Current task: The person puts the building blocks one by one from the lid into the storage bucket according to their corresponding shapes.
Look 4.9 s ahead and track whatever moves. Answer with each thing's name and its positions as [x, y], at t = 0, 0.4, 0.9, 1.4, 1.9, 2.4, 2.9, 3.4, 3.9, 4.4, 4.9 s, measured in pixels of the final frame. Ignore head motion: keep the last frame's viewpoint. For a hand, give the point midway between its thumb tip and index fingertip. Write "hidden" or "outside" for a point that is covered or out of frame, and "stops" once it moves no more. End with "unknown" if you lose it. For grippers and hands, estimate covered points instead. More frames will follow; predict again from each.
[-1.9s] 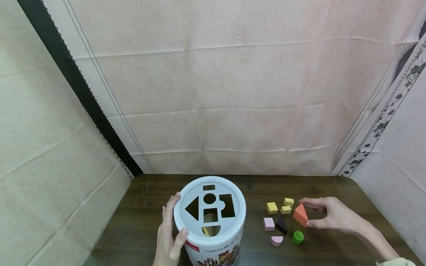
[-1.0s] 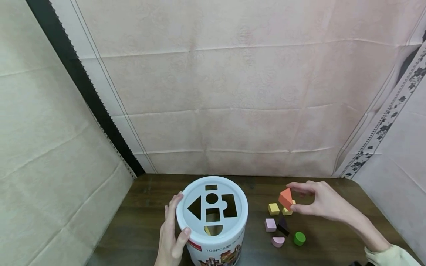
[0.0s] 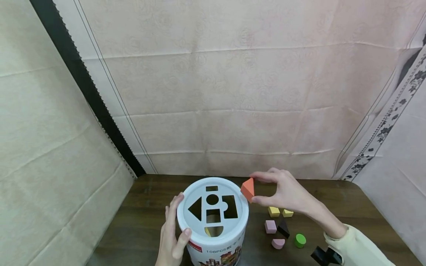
orange triangular block: [248, 189] [228, 193] [204, 197] [197, 203] hidden hidden hidden hidden hidden hidden hidden
right hand: [250, 189] [231, 193] [206, 197] [199, 203] [210, 195] [267, 187] [293, 204] [310, 223] [311, 233] [305, 238] [300, 239]

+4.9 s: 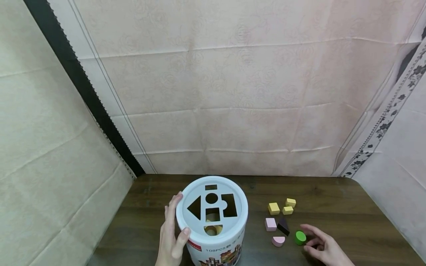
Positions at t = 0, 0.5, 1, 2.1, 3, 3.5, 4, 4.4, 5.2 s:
green cylinder block: [300, 238] [300, 238] [300, 238] [300, 237] [299, 224] [294, 213] [288, 205] [278, 196] [254, 185]
right hand: [299, 236] [298, 236] [297, 236] [298, 236] [298, 223] [292, 213] [286, 205] [276, 196] [253, 185]

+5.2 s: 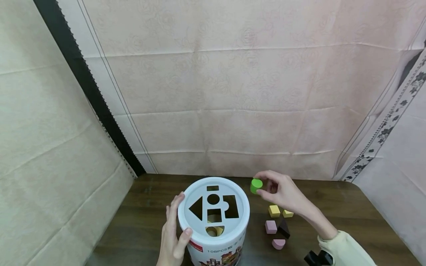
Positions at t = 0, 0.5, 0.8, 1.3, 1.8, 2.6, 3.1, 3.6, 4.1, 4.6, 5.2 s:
green cylinder block: [256, 186] [243, 184] [235, 185] [221, 191] [215, 194] [213, 216] [212, 231] stops
right hand: [254, 187] [241, 185] [234, 186] [220, 191] [213, 195] [241, 181] [271, 196] [284, 224] [282, 239] [281, 242] [280, 243]

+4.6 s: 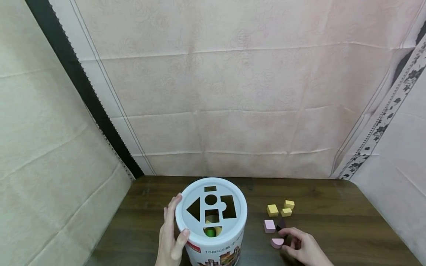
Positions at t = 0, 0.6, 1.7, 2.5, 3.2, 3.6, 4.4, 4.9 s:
pink semicircle block: [277, 243] [277, 243] [279, 231] [277, 215] [266, 207] [255, 207] [217, 219] [212, 226]
right hand: [279, 241] [278, 242] [278, 231] [278, 216] [268, 208] [255, 208] [219, 221] [212, 228]

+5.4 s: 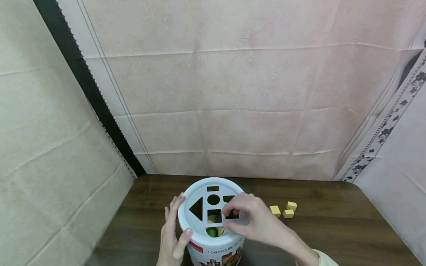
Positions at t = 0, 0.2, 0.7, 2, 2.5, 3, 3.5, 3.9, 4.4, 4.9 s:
yellow rectangular block: [292, 205] [292, 205] [292, 205] [292, 205] [292, 205] [292, 205] [291, 205] [292, 203] [289, 200] [282, 194]
right hand: [223, 220] [243, 205] [285, 193] [297, 202] [295, 204] [293, 205] [293, 206] [293, 204] [290, 200] [283, 194]

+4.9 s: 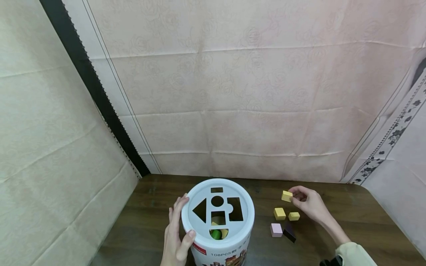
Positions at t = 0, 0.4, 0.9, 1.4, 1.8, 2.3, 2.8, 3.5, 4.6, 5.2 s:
yellow rectangular block: [287, 197] [281, 192] [273, 186] [262, 180] [249, 178] [232, 180] [221, 185] hidden hidden hidden
right hand: [289, 196] [283, 192] [276, 186] [265, 180] [252, 178] [235, 181] [223, 184] [220, 186] [281, 188] [296, 199]

